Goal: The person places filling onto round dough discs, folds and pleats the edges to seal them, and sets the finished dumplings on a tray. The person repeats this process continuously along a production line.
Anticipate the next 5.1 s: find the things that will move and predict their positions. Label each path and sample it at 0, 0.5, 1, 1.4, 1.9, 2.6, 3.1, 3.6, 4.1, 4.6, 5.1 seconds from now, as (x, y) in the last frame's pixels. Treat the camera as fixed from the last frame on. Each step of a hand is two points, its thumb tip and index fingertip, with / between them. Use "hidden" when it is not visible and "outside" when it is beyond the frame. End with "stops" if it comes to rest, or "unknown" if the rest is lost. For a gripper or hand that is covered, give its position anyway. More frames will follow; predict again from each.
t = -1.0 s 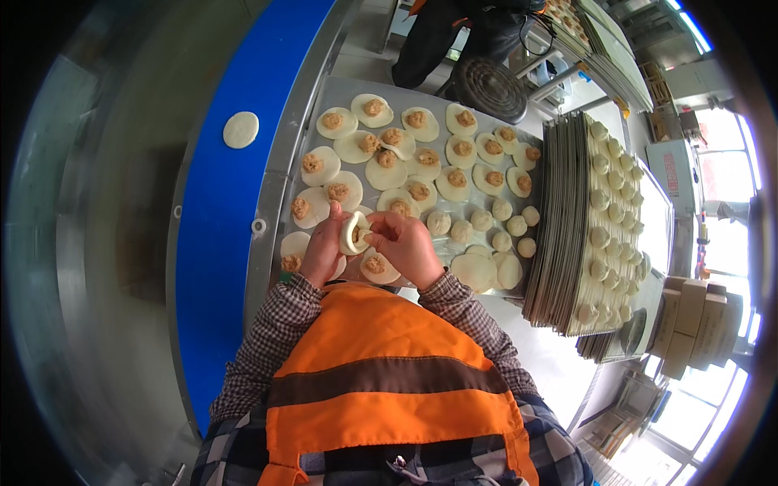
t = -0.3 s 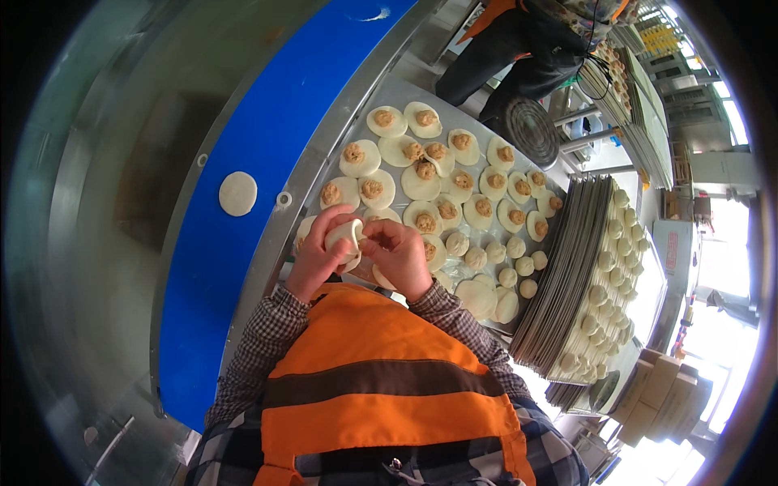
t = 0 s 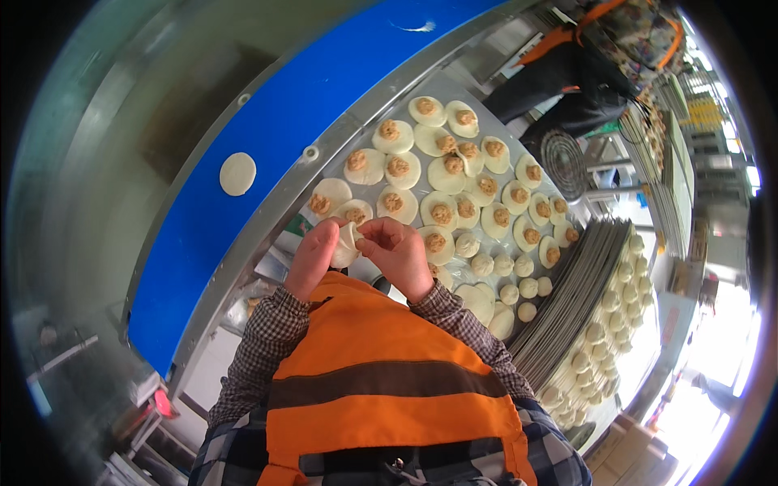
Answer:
pleated filled dumpling: (345, 244) (282, 277) (228, 345) (222, 394) (193, 284) (195, 240) (274, 220) (420, 293) (466, 335) (449, 342) (420, 310)
round flat dough disc: (237, 174) (237, 174) (237, 174) (253, 133) (273, 91) (323, 66) (477, 297) (533, 456) (539, 441) (510, 430) (488, 324)
misshapen dough disc: hidden outside outside outside outside hidden hidden (544, 451) (539, 437) (548, 454) (548, 454)
left hand: (337, 222)/(349, 221) (260, 265)/(278, 261) (194, 344)/(204, 337) (188, 389)/(193, 375) (161, 266)/(179, 264) (185, 203)/(203, 217) (285, 186)/(298, 215) (453, 275)/(445, 301) (498, 319)/(486, 340) (484, 326)/(480, 349) (455, 288)/(457, 316)
right hand: (357, 244)/(360, 232) (292, 277)/(285, 269) (190, 319)/(182, 310) (164, 346)/(163, 344) (292, 91)/(294, 88) (329, 70)/(335, 69) (484, 292)/(486, 285) (531, 468)/(538, 462) (541, 452)/(542, 452) (512, 438)/(522, 430) (480, 341)/(497, 329)

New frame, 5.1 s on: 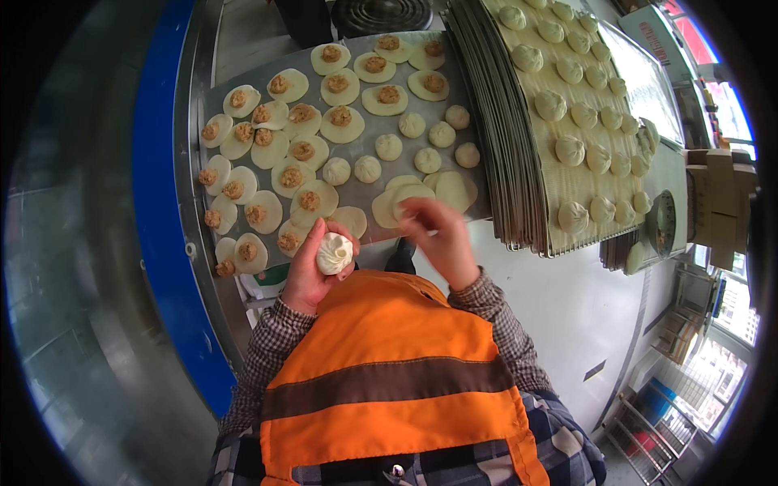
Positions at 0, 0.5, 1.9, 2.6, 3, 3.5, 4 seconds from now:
pleated filled dumpling: (334, 253) (312, 237) (546, 236) (582, 170) (597, 214) (597, 214) (592, 218)
left hand: (314, 219)/(344, 235) (278, 207)/(303, 217) (582, 174)/(588, 183) (453, 183)/(470, 190) (373, 182)/(382, 184) (477, 174)/(472, 167) (463, 163)/(465, 161)
right hand: (400, 229)/(406, 204) (299, 250)/(294, 232) (571, 272)/(604, 221) (604, 196)/(614, 157) (622, 174)/(627, 142) (626, 178)/(623, 176) (626, 168)/(623, 172)

